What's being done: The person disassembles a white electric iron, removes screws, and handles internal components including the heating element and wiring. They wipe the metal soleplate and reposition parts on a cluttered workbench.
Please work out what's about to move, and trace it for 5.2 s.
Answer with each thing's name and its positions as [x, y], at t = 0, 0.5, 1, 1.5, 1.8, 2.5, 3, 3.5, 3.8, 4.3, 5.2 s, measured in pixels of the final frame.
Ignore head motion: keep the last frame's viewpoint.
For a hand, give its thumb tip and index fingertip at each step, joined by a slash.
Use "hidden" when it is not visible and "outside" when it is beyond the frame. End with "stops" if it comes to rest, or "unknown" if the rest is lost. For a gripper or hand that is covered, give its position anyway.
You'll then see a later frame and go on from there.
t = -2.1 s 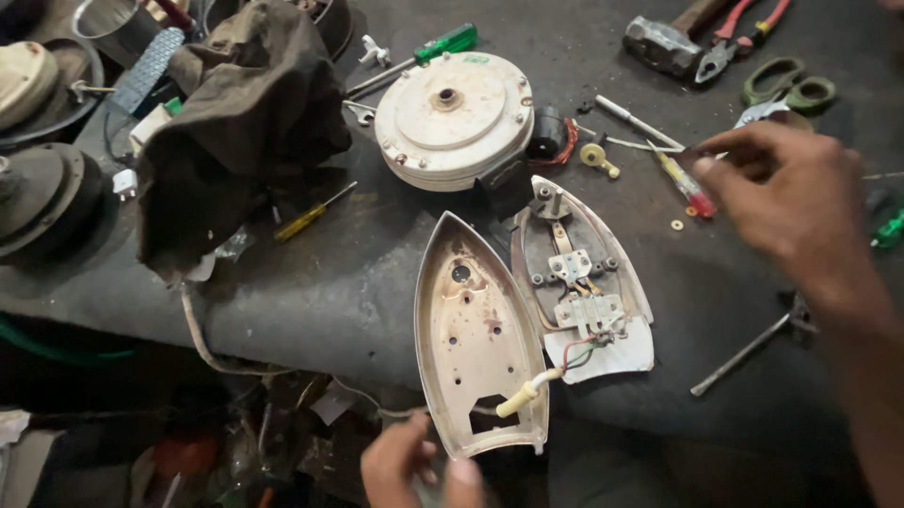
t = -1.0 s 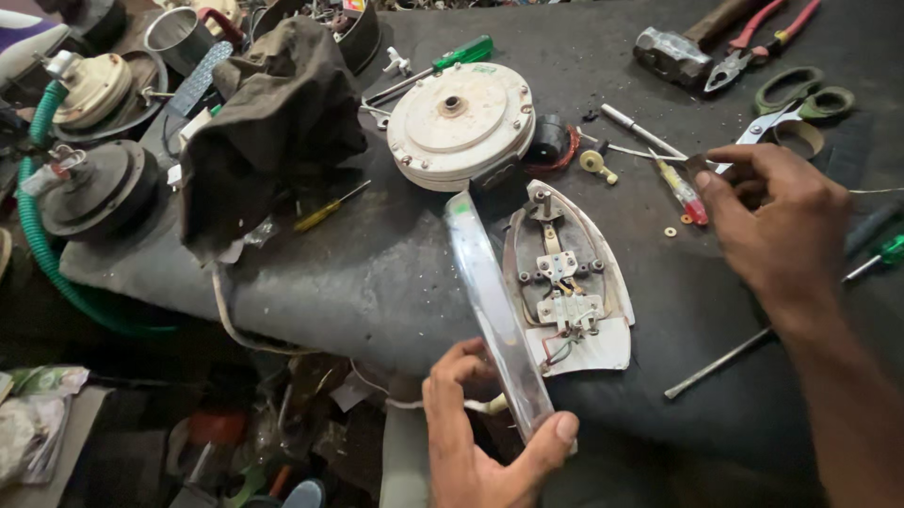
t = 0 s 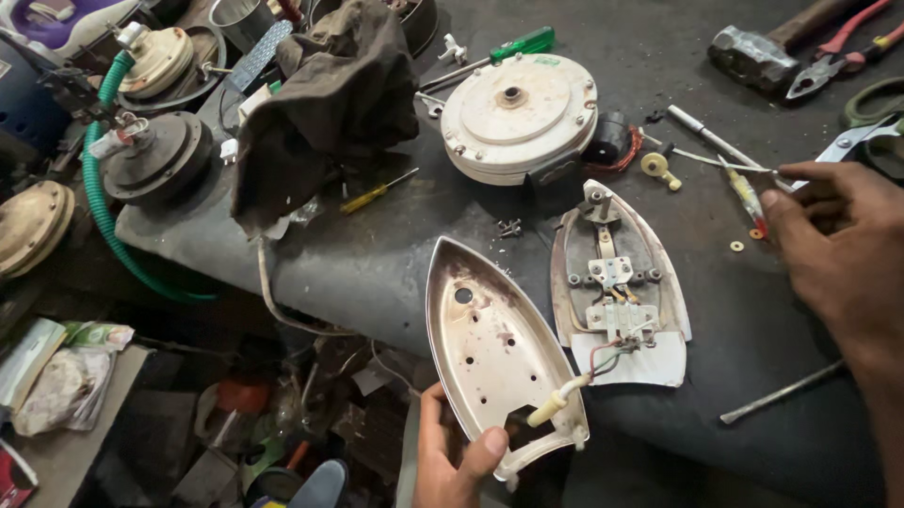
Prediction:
black bent metal bracket: [554, 183] [554, 183] [554, 183] [554, 181] [546, 176] [559, 175] [563, 172] [562, 178] [565, 178] [590, 163] [352, 216]
folded brown sandpaper strip: [764, 182] [760, 180] [756, 189] [772, 177] [771, 164] [775, 168] [775, 166] [777, 167] [775, 170] [784, 159] [757, 172]
left hand: [495, 430]/[465, 373] [455, 405]/[433, 374] [508, 264]/[478, 221] [561, 195]/[523, 185] [551, 193]/[518, 185] [559, 177]/[532, 164] [565, 176]/[538, 158] [558, 178]/[534, 163] [557, 182]/[533, 163] [586, 203]/[564, 203] [318, 202]/[301, 201]
right hand: [766, 193]/[784, 167] [764, 190]/[783, 168] [762, 197]/[779, 172] [776, 187]/[796, 162] [772, 176]/[791, 157] [776, 177]/[796, 157] [777, 175]/[798, 159] [776, 176]/[795, 159] [777, 176]/[790, 153] [780, 173]/[795, 158] [764, 182]/[781, 158]

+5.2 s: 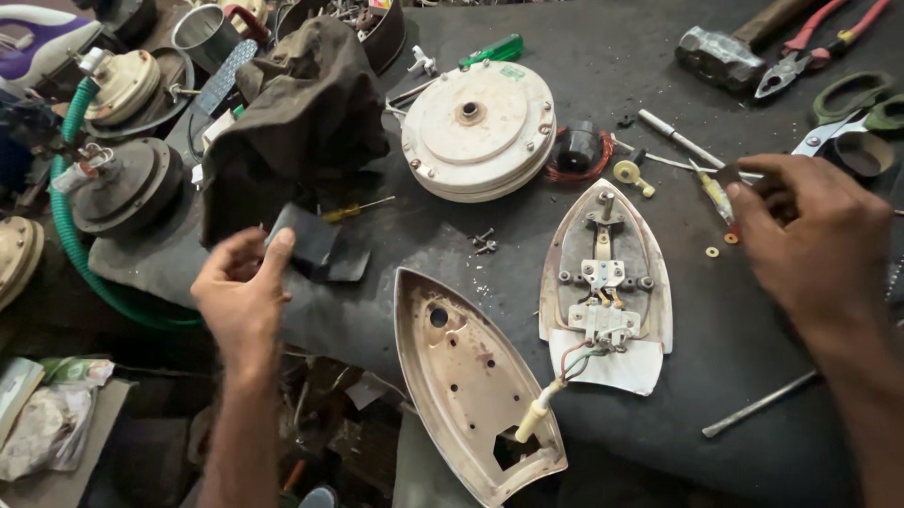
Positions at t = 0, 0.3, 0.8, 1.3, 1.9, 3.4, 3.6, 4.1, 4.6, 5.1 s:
folded brown sandpaper strip: [729, 176] [730, 178] [737, 173] [735, 174] [732, 186] [768, 179] [778, 179] [768, 204] [757, 231] [651, 267]
left hand: [286, 233]/[270, 232] [413, 283]/[398, 252] [552, 255]/[550, 240] [523, 221]/[524, 168] [347, 300]/[350, 294] outside/[703, 476] outside/[726, 491] outside outside outside/[695, 459]
right hand: [737, 186]/[751, 161] [739, 186]/[754, 162] [741, 185]/[757, 160] [741, 185]/[756, 161] [732, 190]/[749, 164] [755, 203]/[760, 182] [756, 192]/[760, 177] [768, 206]/[771, 189] [768, 207]/[777, 180] [644, 254]/[650, 220]

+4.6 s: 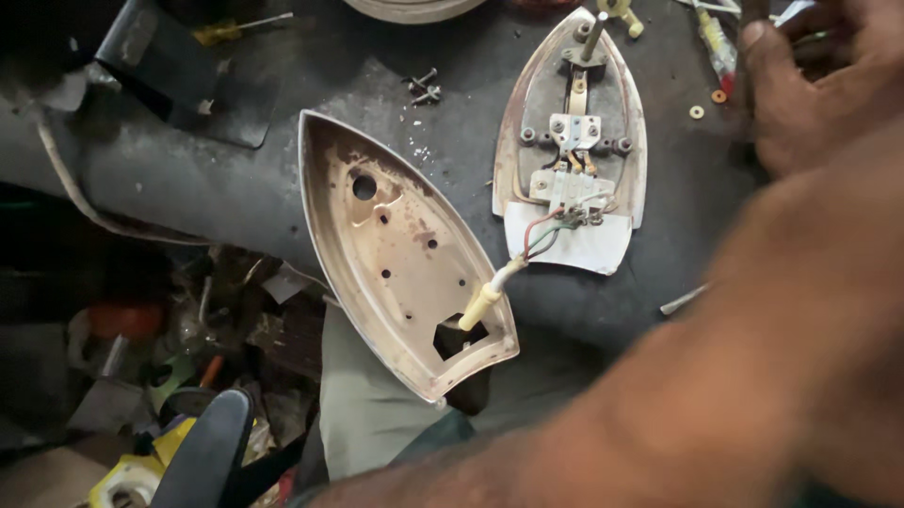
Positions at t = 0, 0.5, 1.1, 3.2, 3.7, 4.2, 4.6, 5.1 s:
folded brown sandpaper strip: [744, 85] [625, 130] [612, 81] [694, 38] [655, 74] [595, 170] [564, 199] [555, 198]
left hand: outside/[826, 408] [668, 392]/[666, 338] [659, 358]/[639, 302] unknown
right hand: [763, 52]/[784, 14] [621, 112]/[630, 68] [610, 68]/[605, 50] [697, 75]/[721, 4] [687, 107]/[681, 63] [658, 163]/[640, 112] [655, 192]/[651, 181] [631, 216]/[606, 126]

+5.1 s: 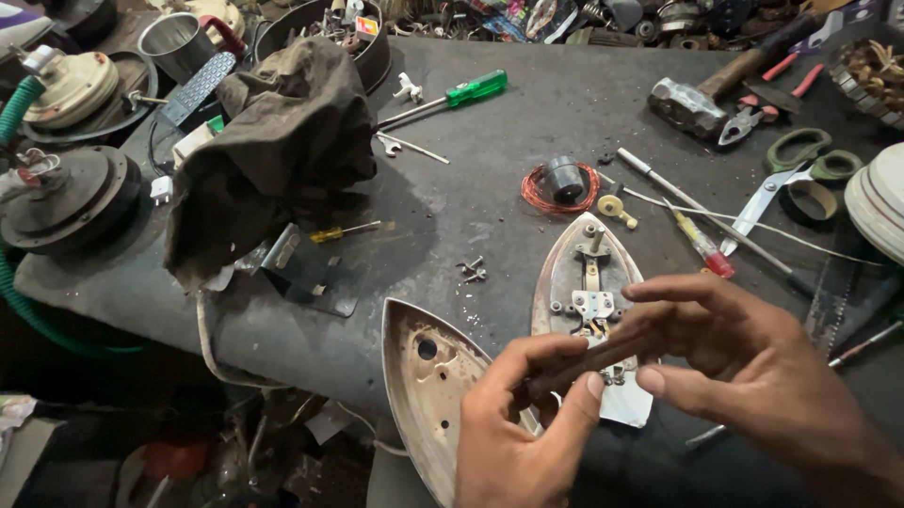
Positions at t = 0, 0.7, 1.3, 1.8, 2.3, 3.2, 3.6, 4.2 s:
folded brown sandpaper strip: [593, 360] [592, 378] [596, 377] [510, 289] [555, 253] [549, 281] [548, 297] [550, 277]
left hand: [597, 383]/[583, 346] [578, 397]/[569, 348] [602, 421]/[575, 346] [513, 311]/[511, 282] [546, 261]/[547, 251] [545, 266]/[545, 254] [539, 280]/[550, 271] [546, 268]/[560, 255]
right hand: [652, 376]/[626, 308] [668, 396]/[658, 368] [648, 416]/[631, 365] [692, 285]/[700, 238] [705, 233]/[725, 190] [693, 238]/[720, 188] [691, 235]/[721, 185] [694, 234]/[729, 190]

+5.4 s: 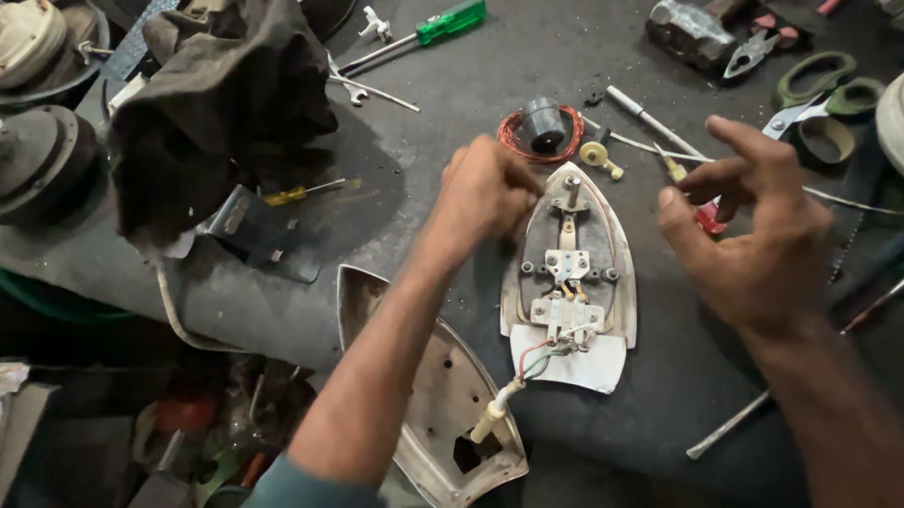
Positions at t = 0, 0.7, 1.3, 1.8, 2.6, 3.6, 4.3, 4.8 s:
folded brown sandpaper strip: [525, 209] [535, 200] [498, 256] [513, 252] [498, 238] [446, 304] [499, 256] [502, 271]
left hand: [529, 198]/[542, 184] [534, 195]/[548, 180] [489, 245]/[506, 230] [505, 240]/[519, 226] [497, 213]/[500, 189] [437, 296]/[427, 279] [498, 231]/[499, 202] [505, 245]/[504, 226]
right hand: [674, 194]/[728, 129] [678, 194]/[733, 127] [789, 184]/[787, 166] [748, 181]/[820, 127] [718, 194]/[780, 132] unknown

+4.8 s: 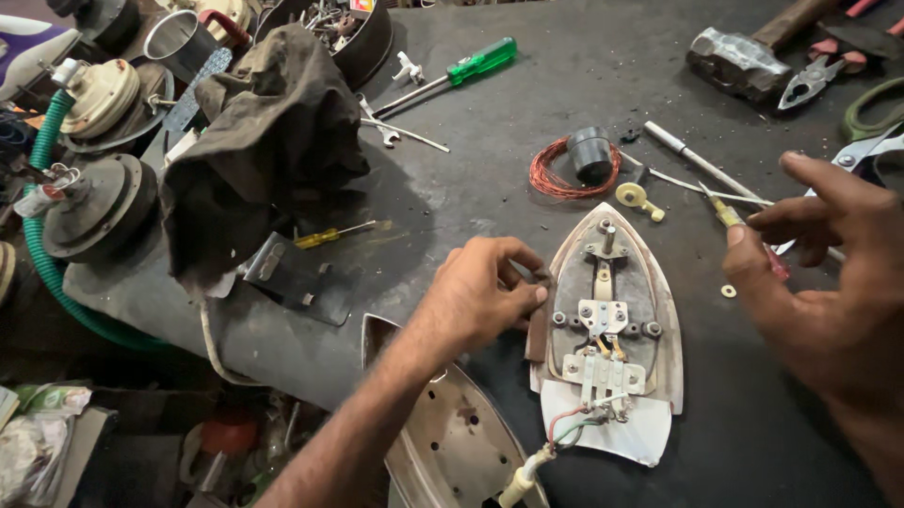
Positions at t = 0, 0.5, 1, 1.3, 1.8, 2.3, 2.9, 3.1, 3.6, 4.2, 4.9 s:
folded brown sandpaper strip: [538, 319] [537, 319] [549, 297] [530, 346] [545, 327] [544, 318] [553, 306] [544, 337] [535, 293] [404, 257] [345, 312]
left hand: [540, 292]/[539, 270] [535, 290]/[541, 274] [543, 276]/[547, 262] [531, 306]/[537, 292] [539, 298]/[547, 285] [538, 291]/[541, 277] [554, 276]/[554, 264] [540, 303]/[543, 289] [530, 272]/[534, 240] [362, 249]/[357, 230] [299, 303]/[283, 301]
right hand: [742, 237]/[802, 171] [731, 238]/[788, 171] [729, 245]/[786, 179] [739, 242]/[795, 182] [745, 241]/[810, 180] [739, 242]/[807, 181] [745, 247]/[810, 187] [752, 241]/[822, 177] [744, 236]/[813, 179] [753, 253]/[797, 211] unknown

